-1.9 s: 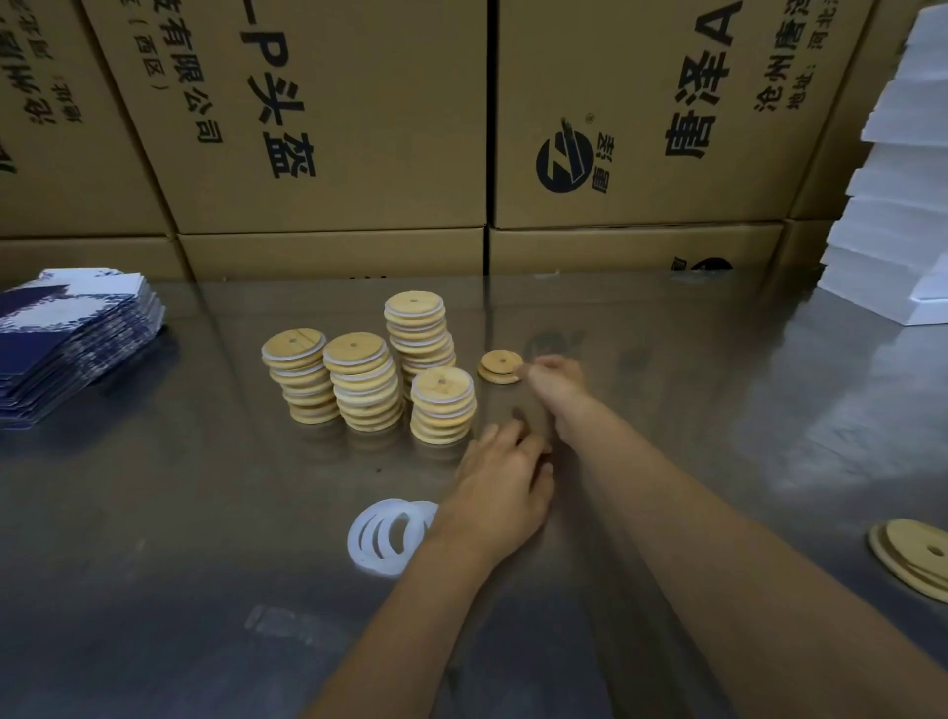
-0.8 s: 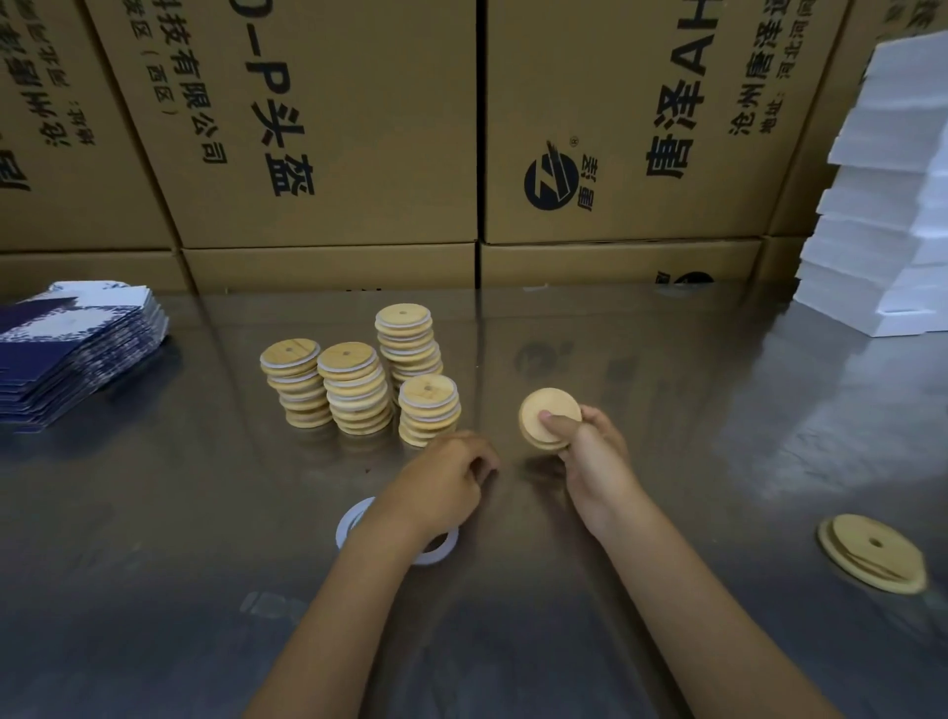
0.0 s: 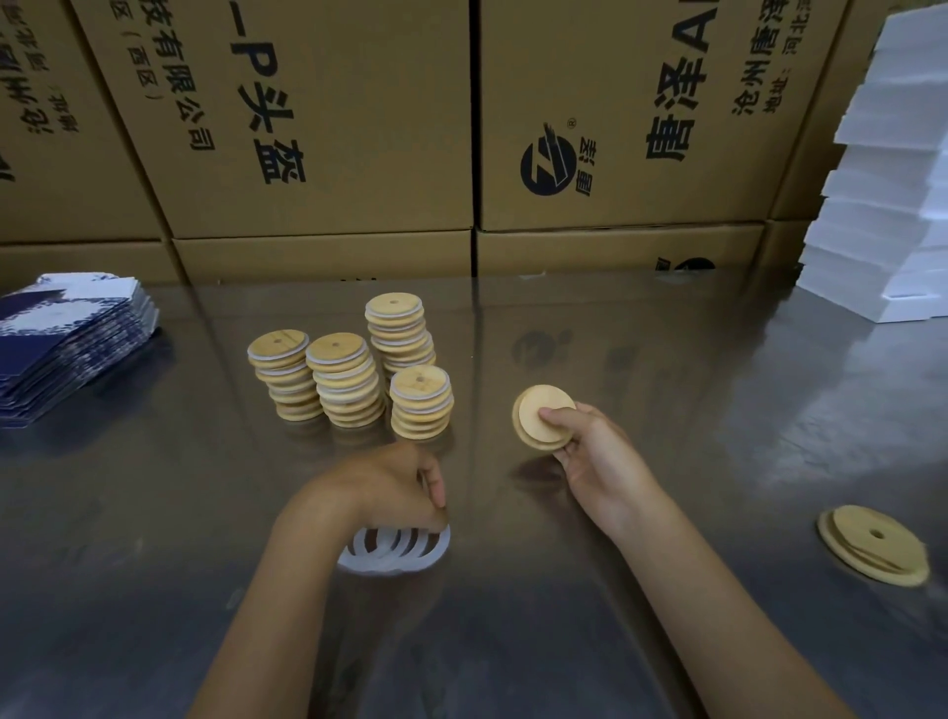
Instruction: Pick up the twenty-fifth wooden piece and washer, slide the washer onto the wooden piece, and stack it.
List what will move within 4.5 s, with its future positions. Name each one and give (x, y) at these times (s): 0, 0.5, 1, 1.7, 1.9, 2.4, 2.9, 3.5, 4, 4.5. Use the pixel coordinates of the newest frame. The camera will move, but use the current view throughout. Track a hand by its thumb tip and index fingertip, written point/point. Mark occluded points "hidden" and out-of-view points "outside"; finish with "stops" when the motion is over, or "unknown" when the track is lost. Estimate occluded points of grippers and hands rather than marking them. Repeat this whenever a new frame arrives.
round wooden disc with hole: (544, 417) (544, 418) (519, 427) (494, 438) (497, 439) (508, 435) (517, 419) (519, 432) (532, 419) (518, 453)
white ring washer: hidden (360, 540) (476, 469) (494, 433) (497, 436) (505, 429) (517, 417) (519, 434) (530, 422) (518, 453)
left hand: (439, 518)/(443, 508) (359, 516)/(386, 502) (455, 458)/(457, 452) (475, 409)/(479, 413) (473, 411)/(486, 409) (473, 421)/(475, 410) (490, 428)/(483, 419) (484, 419)/(491, 422) (500, 421)/(500, 426) (489, 429)/(493, 433)
right hand: (539, 417)/(538, 405) (540, 417)/(537, 406) (517, 423)/(510, 411) (495, 422)/(483, 416) (499, 421)/(484, 416) (518, 412)/(494, 410) (530, 403)/(508, 397) (511, 427)/(505, 419) (529, 415)/(517, 407) (512, 438)/(506, 417)

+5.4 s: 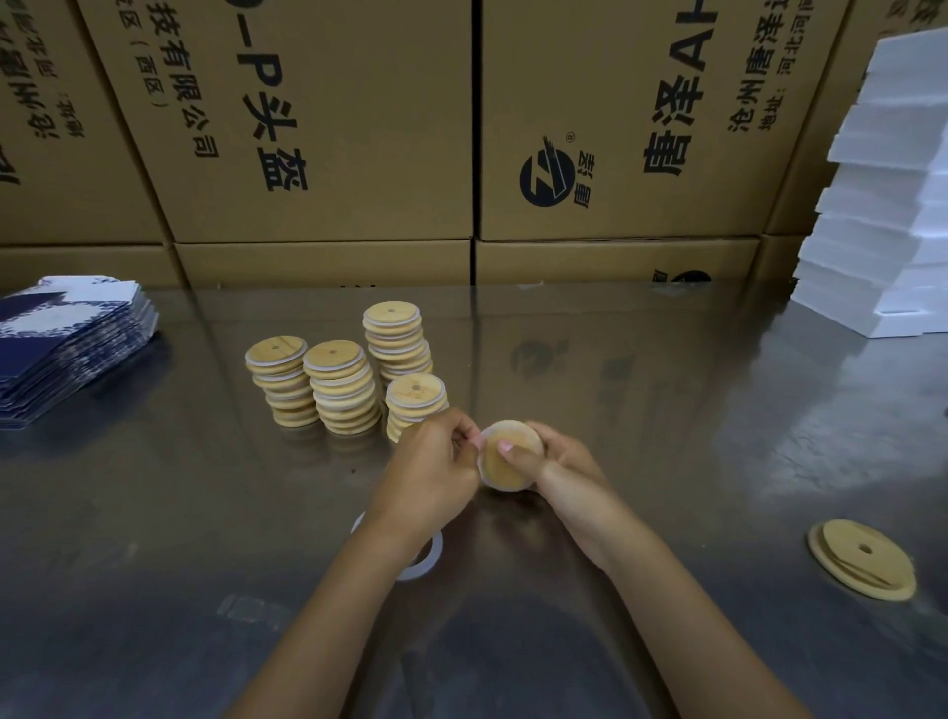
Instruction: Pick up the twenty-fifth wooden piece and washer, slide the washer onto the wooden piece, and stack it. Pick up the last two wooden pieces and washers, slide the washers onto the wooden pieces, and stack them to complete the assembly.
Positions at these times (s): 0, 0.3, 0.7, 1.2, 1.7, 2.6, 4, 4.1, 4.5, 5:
round wooden disc with hole: (510, 455) (507, 457) (520, 447) (534, 440) (505, 436) (417, 381) stops
white ring washer: (508, 455) (504, 457) (520, 448) (532, 441) (505, 439) (416, 385) stops
round wooden disc with hole: (862, 557) (862, 557) (862, 557) (862, 557) (862, 557) (862, 557) (610, 507) (593, 504) (527, 486) (505, 457)
left hand: (473, 439)/(481, 446) (464, 436)/(472, 443) (479, 445)/(489, 453) (498, 453)/(505, 462) (525, 468)/(496, 400) (417, 405)/(398, 377) (496, 459)/(506, 443) (494, 460)/(505, 442) (466, 451)/(481, 430) (487, 454)/(486, 429)
right hand: (502, 445)/(492, 435) (499, 446)/(478, 440) (516, 434)/(498, 431) (529, 424)/(511, 422) (526, 414)/(499, 418) (532, 415)/(503, 424) (606, 505)/(620, 447) (591, 501)/(582, 446) (526, 474)/(529, 459) (503, 466)/(504, 426)

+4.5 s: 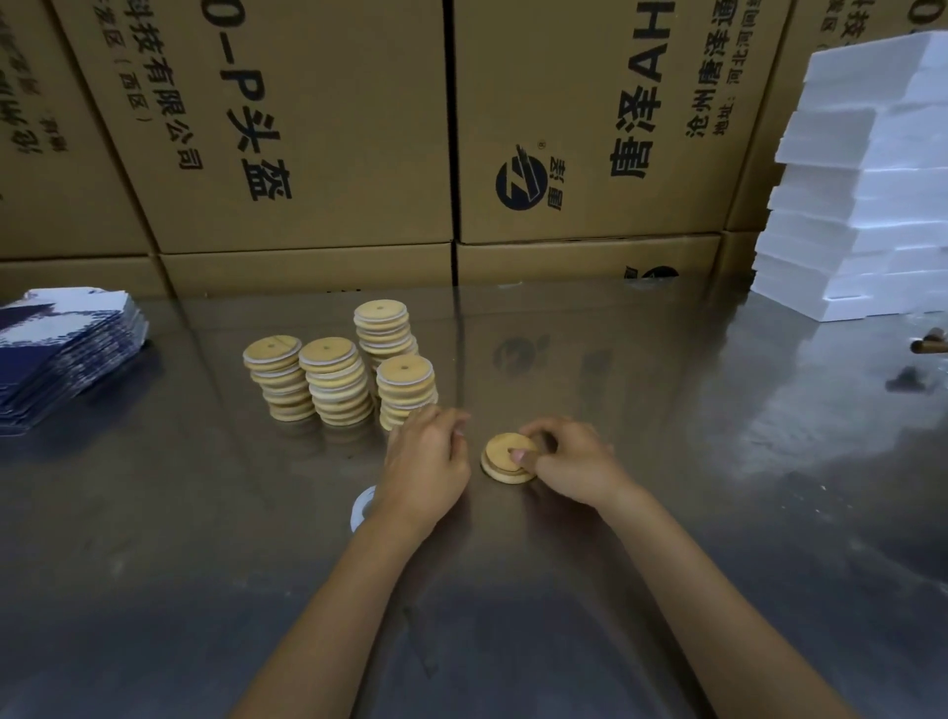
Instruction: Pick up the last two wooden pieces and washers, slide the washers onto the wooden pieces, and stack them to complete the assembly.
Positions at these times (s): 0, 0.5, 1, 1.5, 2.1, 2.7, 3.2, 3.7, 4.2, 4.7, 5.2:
round wooden disc with hole: (510, 457) (489, 431) (501, 418) (493, 423) (467, 458) (473, 444) (485, 416) (491, 422) (498, 413) (498, 424) (506, 421)
white ring washer: hidden hidden (395, 525) (455, 449) (464, 453) (470, 442) (484, 416) (490, 423) (496, 418) (496, 427) (504, 428)
left hand: (454, 432)/(467, 414) (473, 434)/(471, 412) (401, 509)/(410, 494) (450, 439)/(438, 430) (465, 423)/(463, 417) (445, 424)/(457, 415) (456, 414)/(458, 402) (461, 411)/(465, 415) (466, 417)/(467, 426) (457, 420)/(467, 424) (465, 427)/(471, 428)
right hand: (510, 452)/(512, 438) (488, 444)/(488, 409) (493, 422)/(510, 405) (481, 429)/(468, 421) (462, 439)/(433, 456) (472, 435)/(448, 431) (492, 412)/(468, 402) (480, 423)/(470, 411) (495, 413)/(480, 404) (492, 418)/(485, 413) (502, 411)/(489, 411)

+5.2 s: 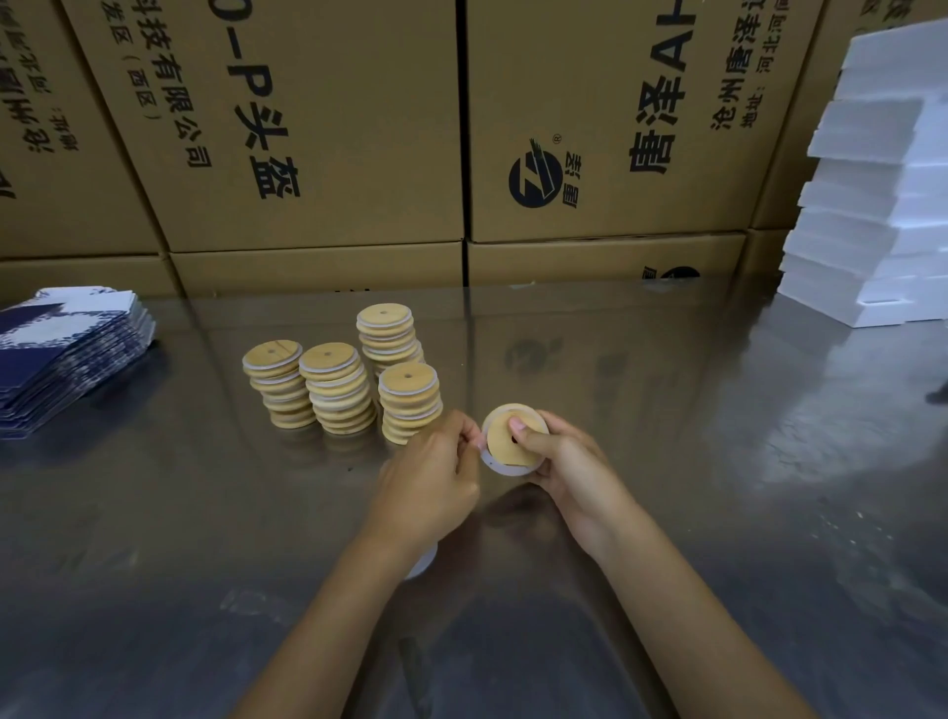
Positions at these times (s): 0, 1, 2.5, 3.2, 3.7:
round wooden disc with hole: (514, 437) (512, 430) (500, 434) (504, 428) (496, 423)
white ring washer: (512, 443) (511, 431) (498, 435) (504, 429) (496, 426)
left hand: (470, 442)/(477, 444) (485, 430)/(481, 445) (464, 426)/(472, 431) (467, 460)/(487, 440) (493, 467)/(503, 444)
right hand: (510, 426)/(496, 424) (510, 418)/(508, 418) (501, 430)/(505, 436) (531, 446)/(523, 427) (521, 453)/(500, 438)

